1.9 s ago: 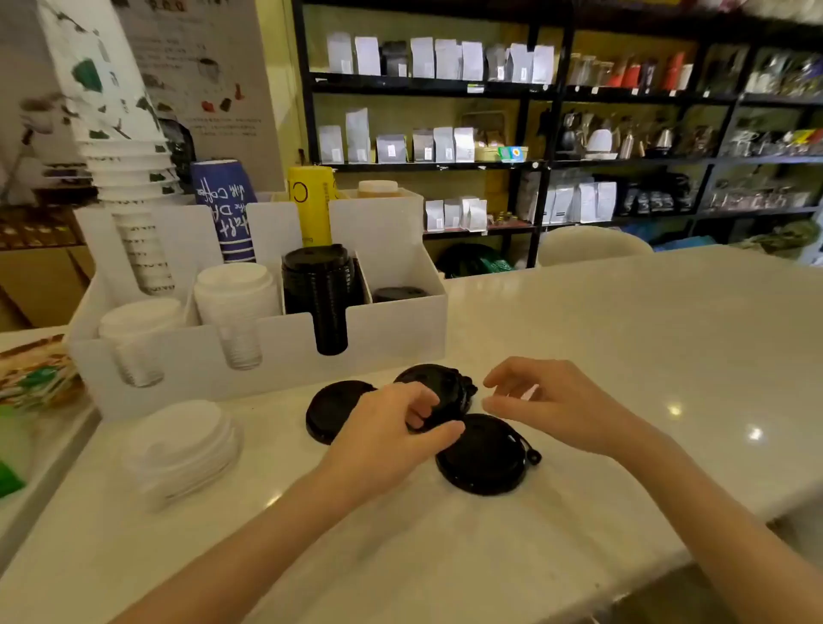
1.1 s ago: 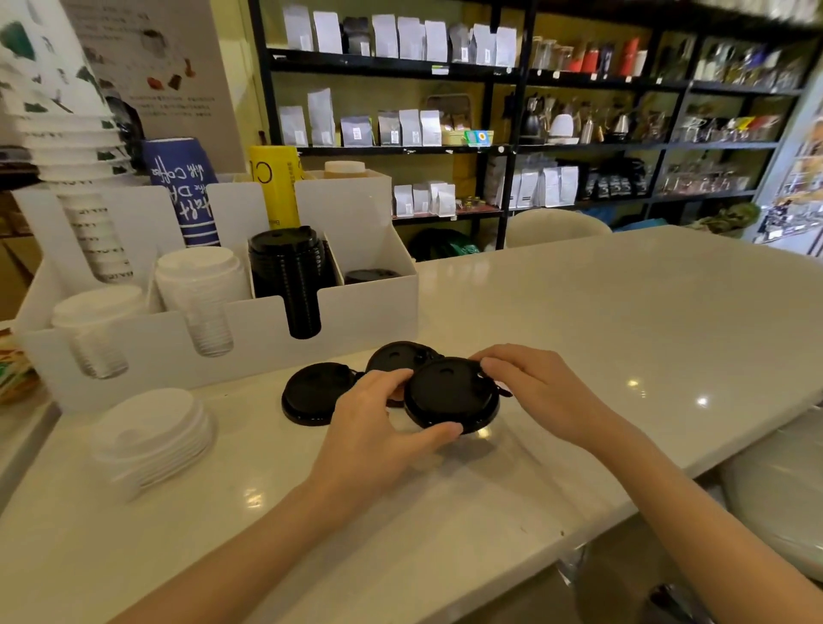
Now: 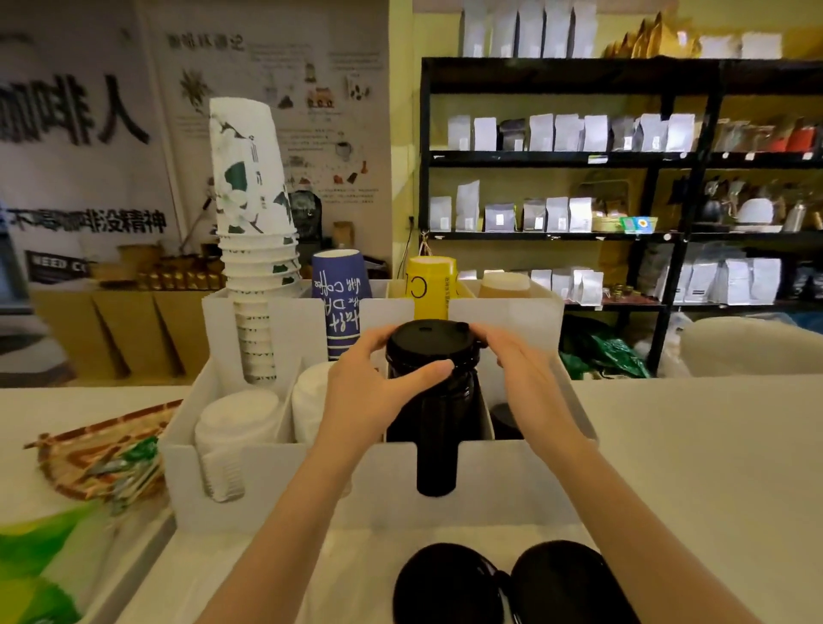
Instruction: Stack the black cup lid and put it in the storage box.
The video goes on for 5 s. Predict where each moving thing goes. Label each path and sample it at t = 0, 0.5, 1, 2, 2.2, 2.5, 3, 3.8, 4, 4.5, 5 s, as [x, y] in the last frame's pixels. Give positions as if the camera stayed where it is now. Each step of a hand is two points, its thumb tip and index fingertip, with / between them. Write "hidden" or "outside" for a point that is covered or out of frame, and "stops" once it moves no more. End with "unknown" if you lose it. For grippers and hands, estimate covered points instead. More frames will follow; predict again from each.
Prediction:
black cup lid: [432, 345] [431, 362] [431, 367] [429, 368] [429, 368] [429, 368] [429, 368] hidden hidden hidden hidden
black cup lid: [570, 591] [570, 591] [570, 591] [570, 591] [575, 604] [577, 597] [534, 453] [430, 353] [433, 357] stops
left hand: [448, 365]/[413, 329] [457, 374]/[421, 347] [453, 384]/[416, 354] [599, 597]/[560, 505] outside/[558, 563] outside/[564, 547] [572, 529]/[541, 399] [443, 381]/[415, 328] [448, 382]/[422, 334] [441, 379]/[416, 334] [455, 382]/[421, 335]
right hand: [485, 326]/[457, 323] [483, 335]/[454, 335] [477, 347]/[454, 366] [614, 558]/[595, 512] [613, 591]/[588, 556] [616, 588]/[592, 559] [590, 438]/[563, 410] [477, 338]/[454, 331] [480, 337]/[455, 336] [479, 343]/[454, 339] [473, 350]/[449, 343]

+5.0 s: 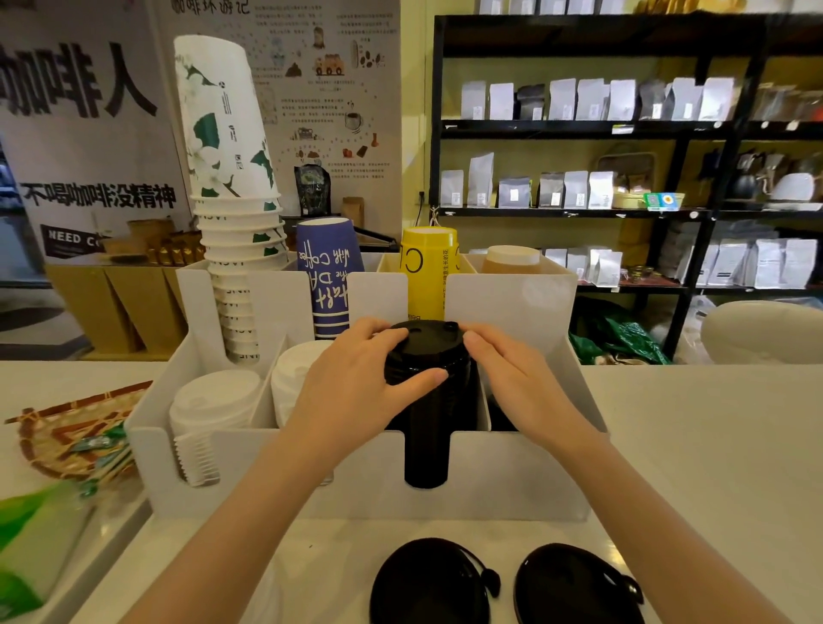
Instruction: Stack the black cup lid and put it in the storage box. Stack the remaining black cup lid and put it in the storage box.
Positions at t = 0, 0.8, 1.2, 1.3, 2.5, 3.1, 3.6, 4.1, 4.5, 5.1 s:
black cup lid: [576, 593] [576, 593] [576, 593] [576, 593] [592, 551] [480, 351] [430, 330] [426, 335] [424, 334] [422, 340]
left hand: [448, 367]/[414, 314] [453, 371]/[415, 323] [483, 400]/[497, 373] [523, 434]/[538, 409] outside/[598, 533] [506, 394]/[460, 292] [451, 358]/[415, 291] [442, 354]/[419, 303] [431, 353]/[414, 304] [426, 357]/[416, 312]
right hand: [471, 331]/[445, 323] [487, 332]/[471, 308] [568, 439]/[552, 404] [605, 485]/[587, 453] [669, 574]/[625, 560] [554, 339]/[520, 321] [490, 311]/[458, 309] [481, 320]/[443, 330] [478, 323]/[448, 341] [486, 327]/[457, 348]

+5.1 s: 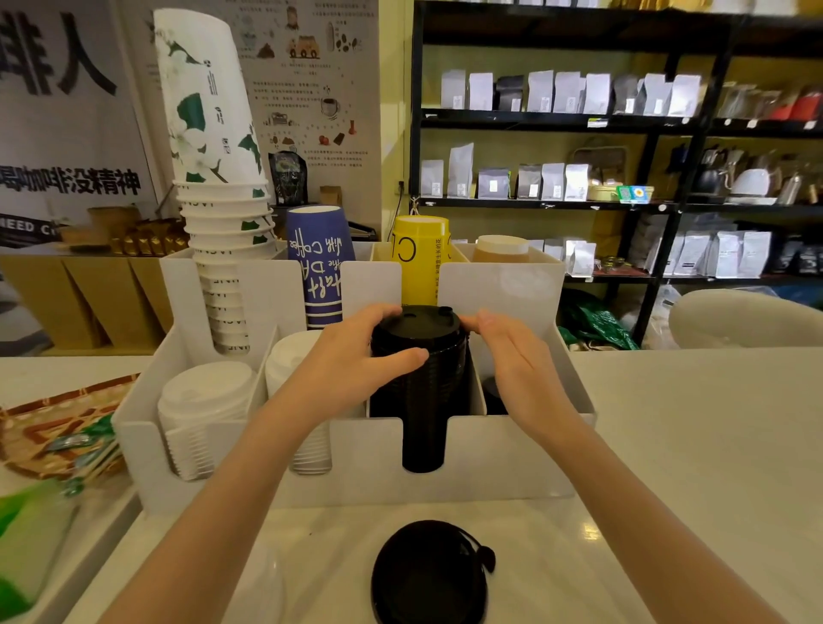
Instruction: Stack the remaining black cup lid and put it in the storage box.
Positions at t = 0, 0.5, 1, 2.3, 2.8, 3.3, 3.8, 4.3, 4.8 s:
black cup lid: [430, 578] [430, 578] [431, 561] [431, 370] [427, 292] [421, 313] [420, 319] [421, 323] [414, 322]
left hand: [423, 344]/[411, 301] [431, 381]/[429, 331] outside/[402, 506] [458, 412]/[410, 325] [447, 314]/[405, 259] [442, 329]/[403, 286] [435, 334]/[406, 292] [431, 342]/[403, 295] [349, 361]/[346, 321]
right hand: [482, 314]/[453, 335] [505, 376]/[484, 341] [474, 547]/[459, 502] [490, 340]/[457, 318] [475, 269]/[454, 244] [472, 292]/[442, 286] [471, 295]/[442, 296] [471, 306]/[444, 307] [431, 328]/[436, 276]

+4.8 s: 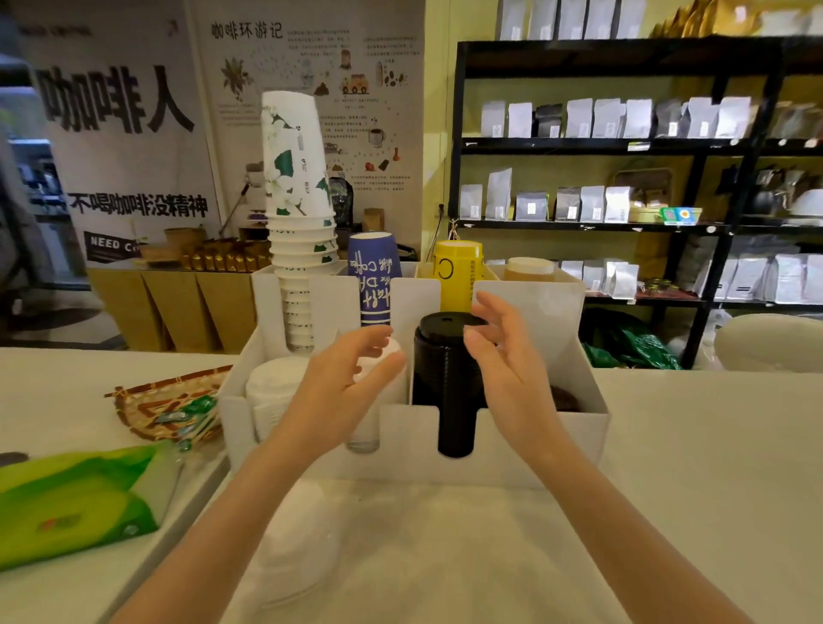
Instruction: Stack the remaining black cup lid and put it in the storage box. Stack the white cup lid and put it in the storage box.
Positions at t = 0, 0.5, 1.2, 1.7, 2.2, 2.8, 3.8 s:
small stack of white cup lids: [289, 540] [300, 530] [300, 522] [291, 451] [282, 335] [288, 360] [291, 366]
left hand: [402, 351]/[398, 323] [314, 574]/[267, 445] [300, 600]/[279, 476] [291, 512]/[256, 406] [289, 362]/[246, 298] [295, 381]/[266, 329] [297, 391]/[271, 337]
right hand: [466, 330]/[470, 289] [333, 470]/[326, 451] [318, 494]/[302, 498] [321, 425]/[310, 412] [299, 307]/[292, 307] [306, 337]/[302, 327] [298, 341]/[304, 348]

